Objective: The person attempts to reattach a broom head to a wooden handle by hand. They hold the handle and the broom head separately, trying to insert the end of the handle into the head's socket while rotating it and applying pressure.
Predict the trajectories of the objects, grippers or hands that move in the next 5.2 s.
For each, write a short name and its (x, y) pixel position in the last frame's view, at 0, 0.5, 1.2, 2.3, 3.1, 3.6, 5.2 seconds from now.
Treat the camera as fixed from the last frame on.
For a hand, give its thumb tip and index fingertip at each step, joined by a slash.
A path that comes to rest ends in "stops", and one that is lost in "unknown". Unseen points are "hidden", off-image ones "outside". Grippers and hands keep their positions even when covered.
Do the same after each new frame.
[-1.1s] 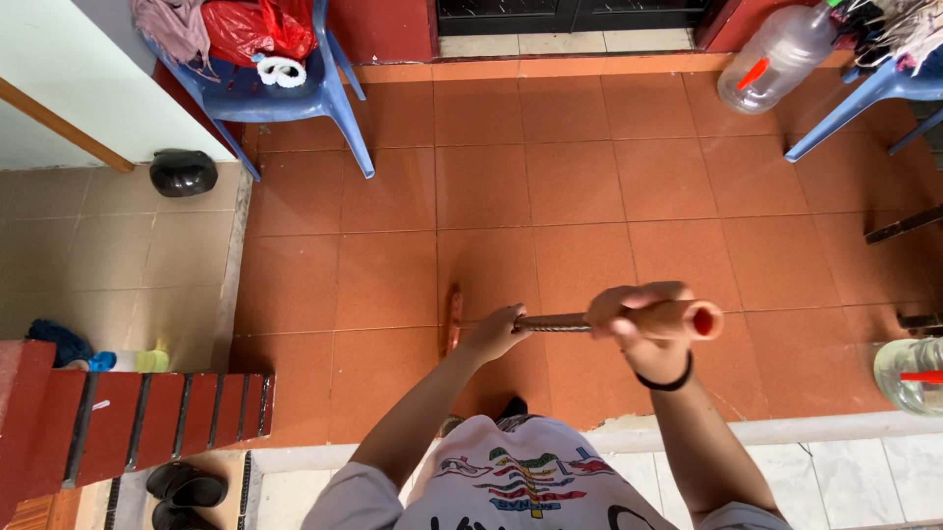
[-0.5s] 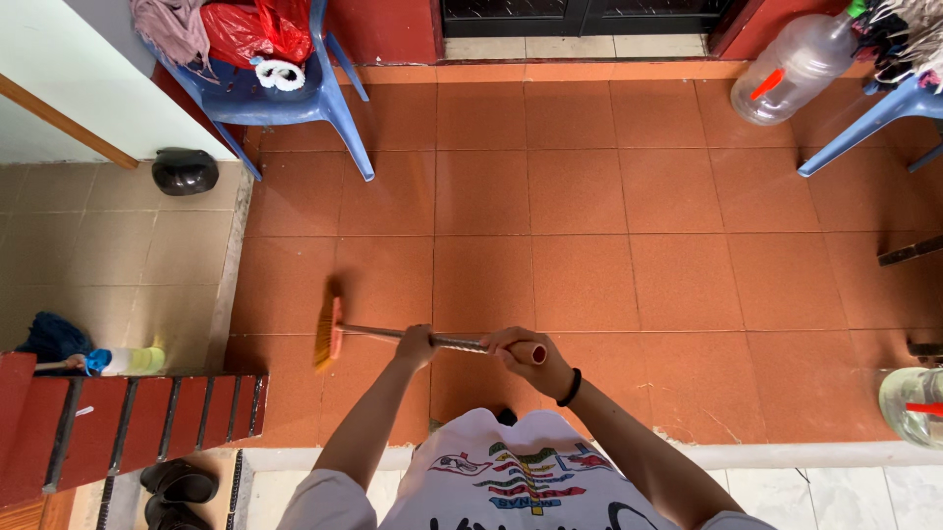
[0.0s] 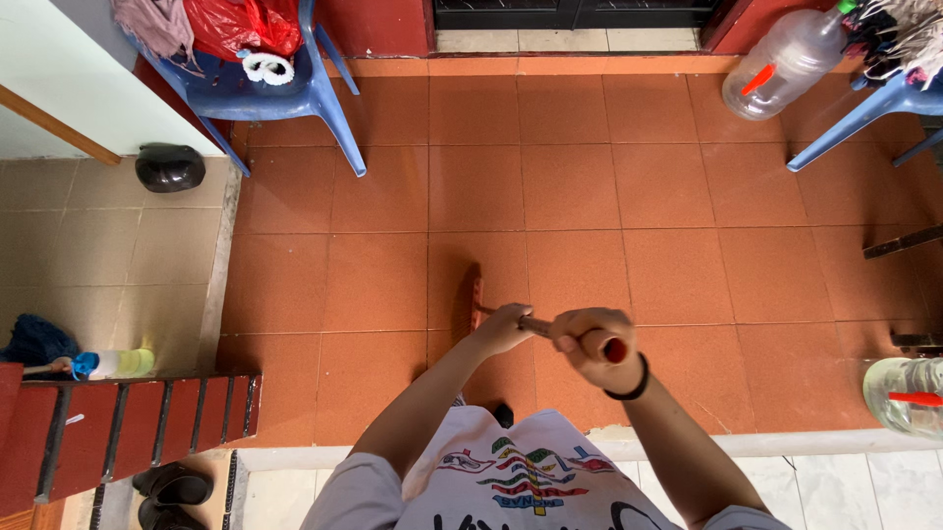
broom with orange head: (523, 322) (368, 317) (420, 297) (365, 279) (484, 281) (418, 260) (435, 224)
left hand: (537, 328)/(521, 328) (402, 320)/(392, 322) (452, 305)/(437, 306) (370, 284)/(368, 281) (430, 270)/(424, 274) (423, 242)/(415, 251) (494, 194)/(479, 211)
right hand: (562, 334)/(577, 341) (473, 316)/(466, 313) (410, 302)/(419, 306) (375, 312)/(377, 294) (499, 294)/(502, 285) (419, 288)/(416, 287) (451, 243)/(456, 241)

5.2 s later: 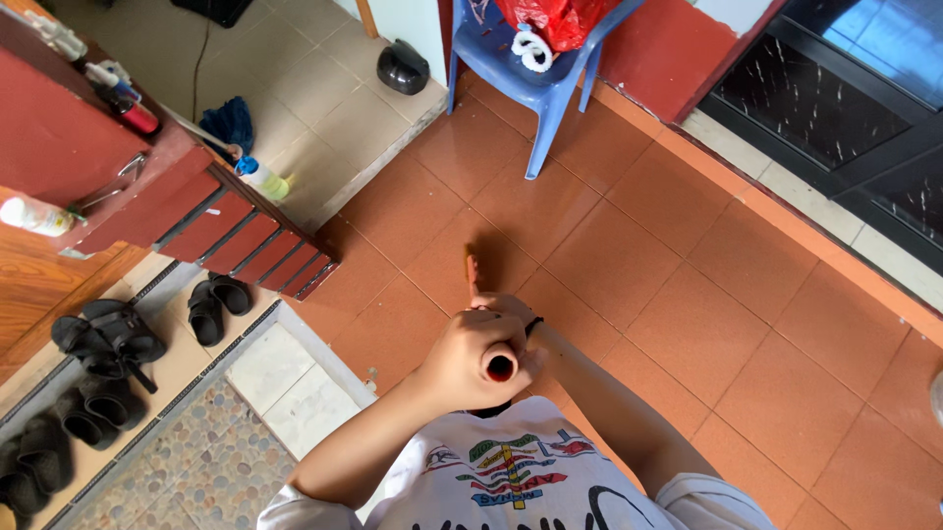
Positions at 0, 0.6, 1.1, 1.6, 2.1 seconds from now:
broom with orange head: (483, 312) (538, 318) (420, 339) (322, 382) (426, 328)
left hand: (533, 356)/(505, 359) (487, 330)/(489, 330) (412, 362)/(403, 376) (324, 430)/(299, 452) (355, 373)/(356, 376)
right hand: (497, 324)/(502, 327) (540, 322)/(547, 320) (425, 352)/(430, 348) (354, 388)/(366, 374) (446, 319)/(450, 314)

